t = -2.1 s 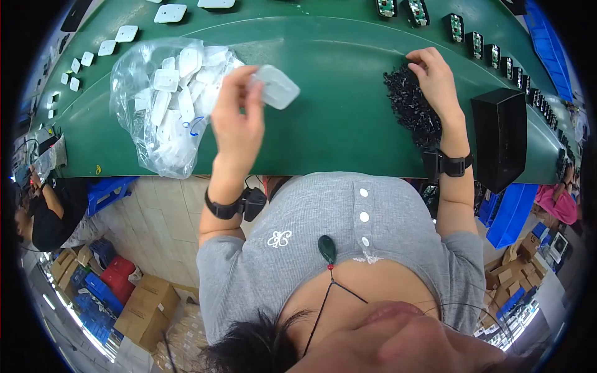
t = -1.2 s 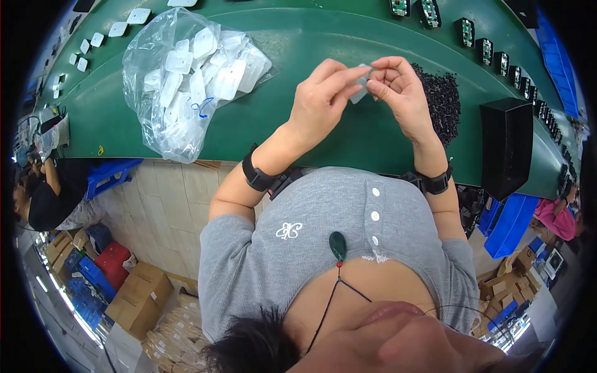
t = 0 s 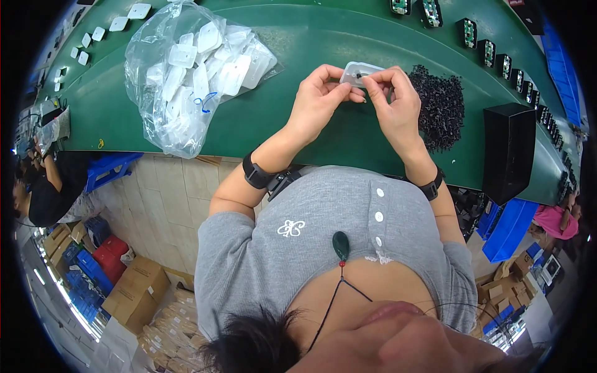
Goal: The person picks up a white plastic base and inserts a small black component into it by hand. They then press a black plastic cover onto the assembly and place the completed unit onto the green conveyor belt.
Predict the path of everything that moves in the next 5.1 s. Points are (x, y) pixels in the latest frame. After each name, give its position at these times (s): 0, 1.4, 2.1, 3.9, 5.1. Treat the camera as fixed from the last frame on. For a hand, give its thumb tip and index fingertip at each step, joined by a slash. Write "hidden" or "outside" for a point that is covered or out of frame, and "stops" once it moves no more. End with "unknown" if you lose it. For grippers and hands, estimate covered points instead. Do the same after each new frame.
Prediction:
white plastic base: (361, 75) (314, 72) (315, 85) hidden outside
black cover with circuit board: (400, 6) (400, 6) (354, 3) (335, 86) hidden
small black pin: (359, 76) (312, 67) (316, 78) hidden hidden
left hand: (350, 83)/(352, 72) (293, 59)/(298, 56) (315, 72)/(310, 64) (312, 104)/(319, 76) (392, 90)/(406, 70)
right hand: (364, 79)/(374, 82) (322, 64)/(331, 51) outside (336, 95)/(324, 76) outside

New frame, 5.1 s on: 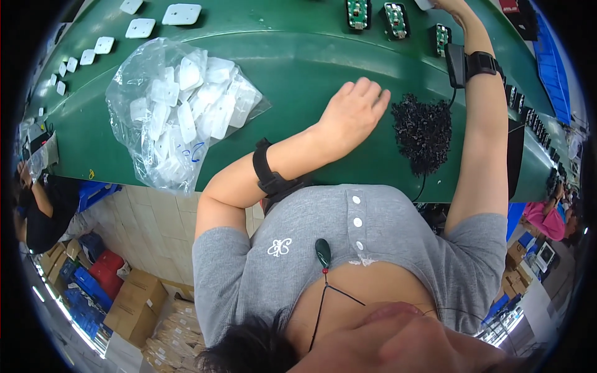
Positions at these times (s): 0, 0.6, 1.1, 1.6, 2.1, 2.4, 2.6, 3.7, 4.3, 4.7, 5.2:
white plastic base: (424, 4) outside outside stops
white plastic base: hidden (347, 114) (322, 113) (310, 100) (319, 96) (328, 108) (333, 119) (333, 159) (326, 151) (299, 124) (298, 120)
black cover with circuit board: (358, 13) (358, 13) (358, 13) (358, 13) (358, 13) (358, 13) (358, 13) (358, 13) (331, 14) (313, 16) (322, 38)
small black pin: hidden hidden hidden hidden hidden hidden hidden (330, 153) (310, 128) (298, 114) (298, 113)
left hand: (370, 114)/(384, 94) (339, 120)/(339, 112) (312, 107)/(319, 100) (310, 100)/(316, 90) (313, 104)/(315, 102) (320, 110)/(320, 109) (323, 117)/(322, 118) (325, 160)/(324, 158) (315, 140)/(321, 138) (298, 96)/(301, 96) (297, 130)/(295, 107)
right hand: outside (413, 90)/(414, 83) (385, 84)/(390, 82) (322, 102)/(323, 98) (322, 107)/(325, 104) (330, 126)/(336, 122) (338, 138)/(340, 132) (332, 154)/(337, 155) (324, 147)/(336, 141) (313, 6)/outside (321, 20)/outside

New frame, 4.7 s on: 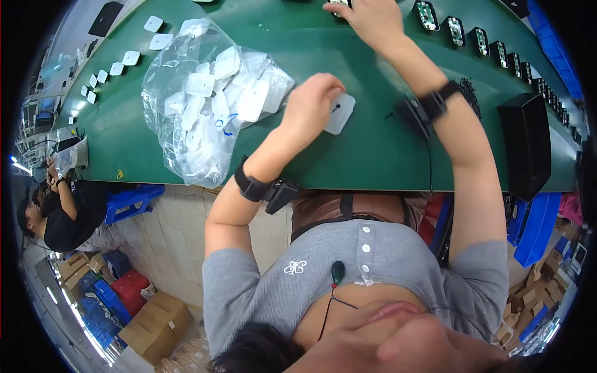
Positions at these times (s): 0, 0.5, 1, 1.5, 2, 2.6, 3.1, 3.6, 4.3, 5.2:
white plastic base: (339, 113) (337, 107) (346, 110) hidden hidden outside outside outside stops
white plastic base: hidden hidden hidden hidden hidden hidden hidden hidden (371, 83) (356, 64)
black cover with circuit board: (339, 7) (351, 26) (372, 83) (348, 108) (351, 101) outside outside outside stops
left hand: (335, 88)/(337, 89) (337, 126)/(333, 99) (331, 117)/(342, 93) (310, 122)/(333, 100) (335, 121)/(336, 91) (216, 99)/(214, 84) (195, 106)/(200, 73) (182, 97)/(180, 93) (359, 77)/(366, 69) (353, 76)/(353, 69)
right hand: (337, 2)/outside (347, 15)/outside (385, 98)/(379, 69) (364, 117)/(346, 94) (363, 107)/(352, 79) outside outside (414, 96)/(422, 84) (390, 68)/(393, 69) (367, 75)/(365, 74)

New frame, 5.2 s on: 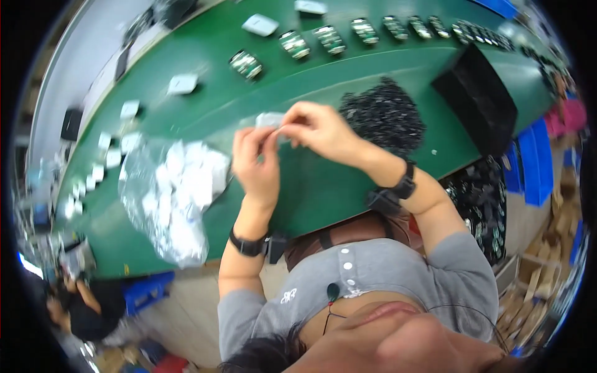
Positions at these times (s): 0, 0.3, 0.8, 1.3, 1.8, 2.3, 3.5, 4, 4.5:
white plastic base: (271, 122) (279, 120) (274, 121) (282, 125) (269, 134) (278, 131) hidden (288, 109) outside
black cover with circuit board: (246, 64) (246, 64) (246, 64) (246, 64) (246, 64) (245, 70) (278, 133) (284, 103) (359, 6)
left hand: (273, 133)/(269, 128) (277, 131)/(271, 117) (272, 134)/(270, 135) (268, 133)/(270, 128) (253, 124)/(254, 120) (295, 146)/(271, 125) (261, 159)/(267, 131) (287, 126)/(276, 115) (178, 197)/(168, 191)
right hand: (283, 128)/(283, 126) (289, 123)/(291, 121) (278, 127)/(281, 124) (279, 135)/(288, 121) (281, 99)/(280, 89) (230, 76)/(238, 57) (295, 133)/(275, 121) (288, 108)/(281, 86) outside

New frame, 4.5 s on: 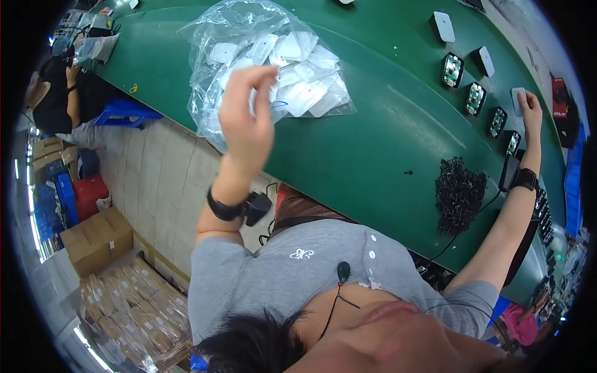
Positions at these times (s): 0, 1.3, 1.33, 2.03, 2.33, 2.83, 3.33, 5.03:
white plastic base: (519, 101) hidden hidden hidden hidden (507, 93) stops
white plastic base: hidden (419, 154) (422, 157) (432, 146) (424, 142) (429, 150) (392, 132) (401, 102)
black cover with circuit board: (513, 104) hidden hidden hidden hidden hidden (499, 92) (499, 92)
black cover with circuit board: (452, 70) (452, 70) (452, 70) (452, 70) (452, 70) (452, 70) (435, 58) (394, 90)
small black pin: hidden (433, 153) (430, 153) (427, 147) (425, 146) (423, 144) hidden hidden
left hand: (279, 83)/(278, 69) (416, 148)/(422, 138) (419, 152)/(426, 144) (419, 144)/(421, 142) (414, 145)/(411, 142) (415, 133)/(418, 135) (400, 122)/(394, 103) (391, 124)/(384, 107)
right hand: (521, 91)/(522, 88) (440, 156)/(439, 153) (439, 157)/(438, 153) (430, 151)/(432, 155) (419, 150)/(423, 155) (425, 154)/(432, 156) (424, 45)/(439, 45) (404, 105)/(410, 78)

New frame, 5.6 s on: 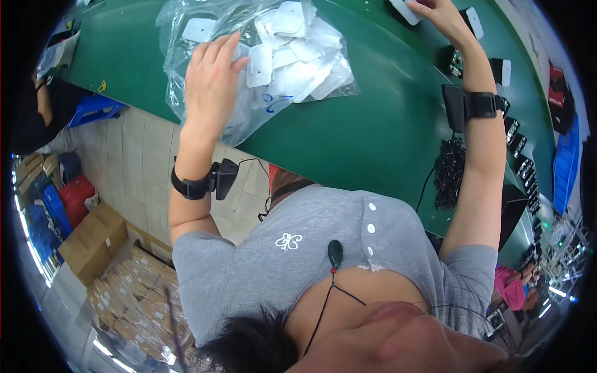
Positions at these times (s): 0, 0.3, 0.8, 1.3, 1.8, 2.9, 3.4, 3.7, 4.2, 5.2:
white plastic base: hidden hidden (322, 83) (408, 138) (400, 142) (409, 130) (406, 138) (397, 117) (399, 109) (385, 105)
black cover with circuit board: (454, 62) (454, 62) hidden hidden hidden hidden hidden hidden hidden (433, 79)
small black pin: hidden hidden hidden (418, 131) (409, 131) (404, 134) (401, 139) (393, 119) (397, 112) (385, 102)
left hand: (242, 58)/(237, 35) (265, 77)/(255, 44) (306, 97)/(312, 61) (408, 139)/(414, 130) (404, 132)/(404, 129) (399, 134)/(398, 132) (397, 134)/(399, 130) (387, 114)/(385, 106) (392, 109)/(385, 104) (374, 121)/(386, 93)
right hand: (410, 4)/outside (455, 30)/(458, 19) (442, 137)/(447, 133) (418, 135)/(421, 129) (412, 135)/(413, 127) (401, 142)/(406, 141) (402, 142)/(415, 136) (397, 122)/(412, 114) (397, 118)/(407, 113) (442, 80)/(457, 62)

